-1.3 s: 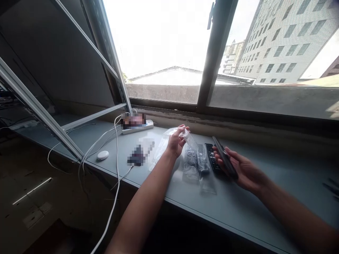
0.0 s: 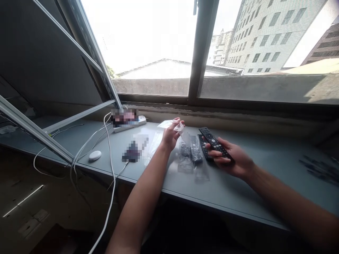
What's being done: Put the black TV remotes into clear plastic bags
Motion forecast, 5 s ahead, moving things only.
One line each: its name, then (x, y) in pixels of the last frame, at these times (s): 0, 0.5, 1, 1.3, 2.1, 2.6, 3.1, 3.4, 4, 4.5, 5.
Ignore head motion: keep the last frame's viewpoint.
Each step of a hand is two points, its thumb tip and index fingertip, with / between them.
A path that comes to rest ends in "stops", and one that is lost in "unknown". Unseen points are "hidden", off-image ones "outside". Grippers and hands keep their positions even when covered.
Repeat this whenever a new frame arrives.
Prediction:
black TV remote: (216, 145) (218, 145) (214, 143) (214, 138) (218, 142) (216, 142) (221, 133) (217, 138) (212, 142) (210, 144) (210, 145)
clear plastic bag: (174, 126) (174, 127) (173, 126) (173, 127) (180, 127) (179, 126) (181, 126) (177, 123) (176, 125) (180, 123) (182, 127)
left hand: (179, 119)/(179, 119) (179, 120)/(178, 119) (177, 119)/(177, 119) (177, 120)/(177, 119) (179, 121)/(179, 118) (178, 120)/(179, 118) (180, 121)/(178, 119) (176, 119)/(173, 118) (176, 120)/(174, 118) (182, 120)/(180, 118) (199, 134)/(198, 130)
right hand: (216, 140)/(205, 138) (216, 141)/(206, 137) (217, 138)/(208, 138) (215, 136)/(209, 133) (216, 144)/(215, 138) (215, 144)/(214, 139) (220, 137)/(218, 133) (218, 137)/(215, 137) (214, 142)/(211, 142) (211, 143)/(208, 143) (214, 138)/(212, 138)

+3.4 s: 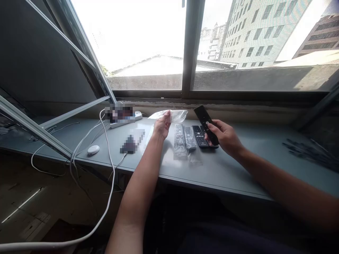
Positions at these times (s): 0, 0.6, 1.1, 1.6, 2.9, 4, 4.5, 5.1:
black TV remote: (207, 125) (202, 129) (201, 132) (201, 133) (190, 124) (190, 125) (187, 123) (186, 120)
clear plastic bag: (171, 116) (170, 117) (173, 115) (175, 117) (180, 113) (181, 116) (183, 119) (188, 122)
left hand: (169, 112)/(167, 110) (170, 112)/(168, 111) (175, 111)/(173, 110) (191, 123)/(191, 120) (182, 113)/(184, 116) (180, 113)/(179, 111) (185, 116)/(184, 115) (191, 124)/(192, 123)
right hand: (207, 124)/(205, 125) (203, 129)/(201, 129) (202, 130)/(200, 131) (204, 126)/(203, 126) (198, 134)/(198, 128) (196, 136)/(197, 129) (196, 139)/(194, 129) (197, 136)/(200, 136)

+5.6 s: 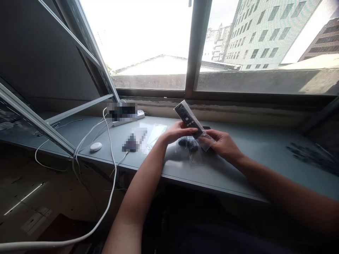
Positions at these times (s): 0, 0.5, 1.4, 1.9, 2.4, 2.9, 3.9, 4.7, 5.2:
black TV remote: (189, 121) (191, 124) (202, 130) (224, 141) (221, 141) (220, 140) hidden hidden hidden
clear plastic bag: (194, 125) (195, 127) (205, 136) (226, 143) (224, 147) (223, 145) (227, 159) stops
clear plastic bag: hidden hidden hidden hidden (159, 141) (159, 141) (199, 133) (190, 116) (190, 118)
left hand: (198, 131)/(198, 128) (188, 115)/(186, 119) (189, 114)/(193, 120) (178, 117)/(178, 119) (165, 126)/(161, 125) (165, 133)/(166, 131) (206, 132)/(205, 121) (192, 119)/(190, 112) (187, 115)/(183, 112)
right hand: (198, 137)/(197, 134) (201, 134)/(203, 137) (202, 132)/(198, 125) (219, 135)/(216, 131) (219, 136)/(220, 139) (219, 133)/(217, 135) (207, 135)/(203, 137) (209, 134)/(204, 124) (203, 139)/(200, 135)

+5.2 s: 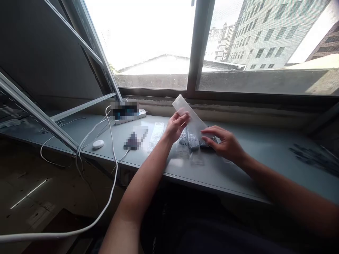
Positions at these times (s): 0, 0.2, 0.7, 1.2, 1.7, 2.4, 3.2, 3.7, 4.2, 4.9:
clear plastic bag: (191, 117) (193, 119) (194, 125) (192, 123) (192, 123) (191, 124) (196, 126) (189, 122) (189, 123) (185, 120)
left hand: (188, 115)/(184, 111) (190, 117)/(187, 114) (198, 122)/(198, 120) (194, 119)/(193, 119) (194, 119)/(193, 120) (196, 122)/(196, 122) (193, 119)/(197, 121) (176, 110)/(184, 109) (162, 108)/(173, 102) (184, 113)/(191, 114)
right hand: (203, 138)/(200, 134) (210, 132)/(209, 126) (207, 134)/(201, 127) (206, 137)/(199, 133) (205, 137)/(199, 131) (203, 140)/(197, 130) (203, 141)/(197, 129) (203, 141)/(196, 131) (205, 141)/(196, 135) (205, 140)/(199, 130)

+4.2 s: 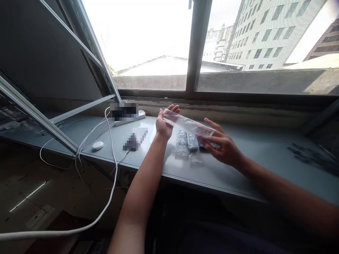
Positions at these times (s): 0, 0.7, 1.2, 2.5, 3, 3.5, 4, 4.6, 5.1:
clear plastic bag: (188, 124) (184, 120) (179, 117) (182, 118) (183, 118) (185, 119) stops
black TV remote: (210, 140) (210, 140) (209, 136) (213, 125) (214, 128) (214, 128) (215, 129) (220, 131) (216, 129)
left hand: (161, 109)/(172, 103) (183, 114)/(190, 114) (167, 115)/(173, 111) (169, 115)/(176, 112) (175, 116)/(178, 112) (175, 116)/(179, 116) stops
right hand: (203, 142)/(195, 136) (204, 140)/(197, 131) (208, 138)/(205, 136) (211, 127)/(212, 123) (216, 127)/(212, 124) (215, 126)/(204, 126) (217, 126)/(206, 124) (218, 127)/(209, 124) (220, 124)/(210, 122)

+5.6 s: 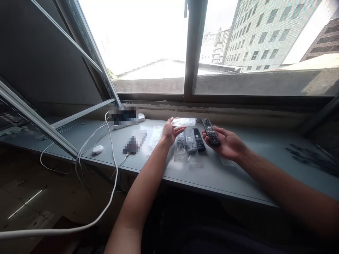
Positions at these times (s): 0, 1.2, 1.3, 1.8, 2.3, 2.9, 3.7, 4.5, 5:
right hand: (213, 129)/(206, 126) (215, 127)/(207, 127) (215, 128)/(207, 126) (217, 126)/(206, 126) (215, 126)/(206, 128) (208, 133)/(211, 126) (204, 138)/(207, 132) (215, 124)/(214, 129) (216, 123)/(209, 124)

